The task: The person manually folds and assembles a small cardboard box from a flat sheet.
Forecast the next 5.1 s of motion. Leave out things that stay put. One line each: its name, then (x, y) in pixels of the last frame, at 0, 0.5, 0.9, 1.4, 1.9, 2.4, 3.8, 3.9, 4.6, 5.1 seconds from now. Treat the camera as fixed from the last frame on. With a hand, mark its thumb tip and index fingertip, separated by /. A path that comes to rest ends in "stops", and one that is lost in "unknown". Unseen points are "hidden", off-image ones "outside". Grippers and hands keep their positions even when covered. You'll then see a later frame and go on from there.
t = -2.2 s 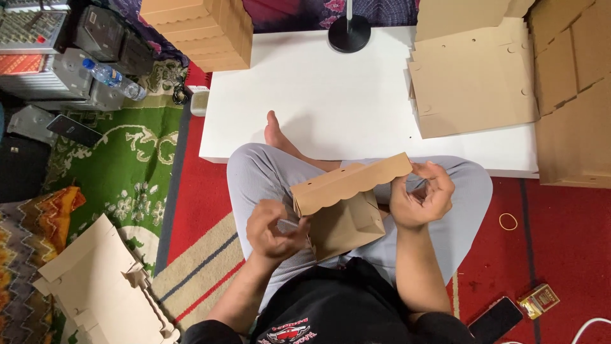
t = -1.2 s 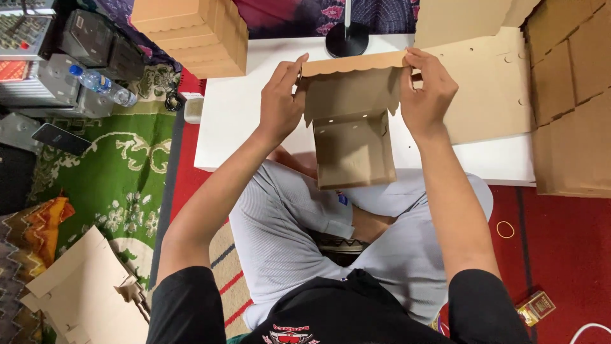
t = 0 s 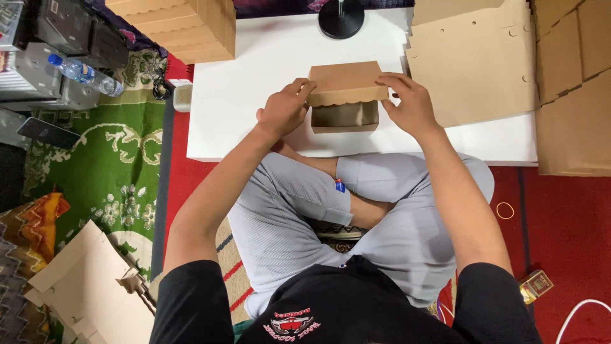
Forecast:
small brown cardboard box: (346, 96) (345, 90) (344, 91) (344, 90) (343, 89) (342, 90) (342, 91) (342, 90) (349, 61) (349, 59)
left hand: (301, 104)/(315, 85) (309, 119)/(321, 90) (311, 124)/(320, 95) (314, 123)/(320, 95) (323, 127)/(320, 98) (321, 105)/(304, 85) (318, 111)/(310, 102) (319, 112)/(309, 102) (315, 85)/(309, 72) (317, 85)/(310, 71)
right hand: (383, 99)/(376, 80) (385, 117)/(364, 96) (383, 122)/(361, 99) (377, 123)/(361, 97) (374, 122)/(366, 95) (373, 103)/(383, 85) (359, 120)/(372, 100) (361, 119)/(373, 98) (378, 91)/(385, 72) (378, 90)/(385, 71)

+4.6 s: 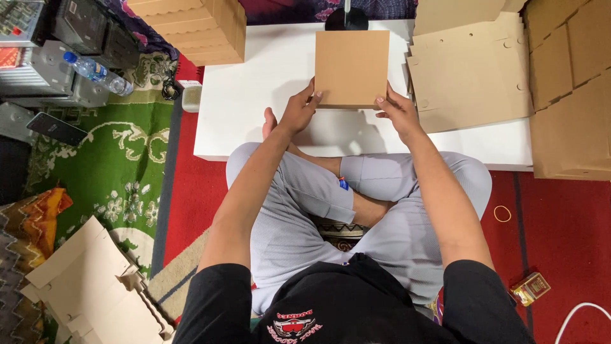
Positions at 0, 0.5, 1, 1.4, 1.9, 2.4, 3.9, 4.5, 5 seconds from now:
small brown cardboard box: (351, 70) (351, 69) (351, 70) (350, 69) (351, 70) (352, 67) (340, 94) stops
left hand: (319, 91)/(314, 80) (321, 91)/(314, 79) (331, 99)/(313, 80) (332, 105)/(314, 79) (331, 103)/(314, 79) (324, 93)/(316, 81) (316, 84)/(303, 59) stops
right hand: (377, 98)/(384, 81) (378, 97)/(384, 80) (377, 97)/(383, 81) (377, 98)/(383, 81) (377, 98)/(383, 82) (381, 94)/(383, 86) (360, 135)/(376, 74) (358, 133)/(372, 79) (359, 126)/(373, 76)

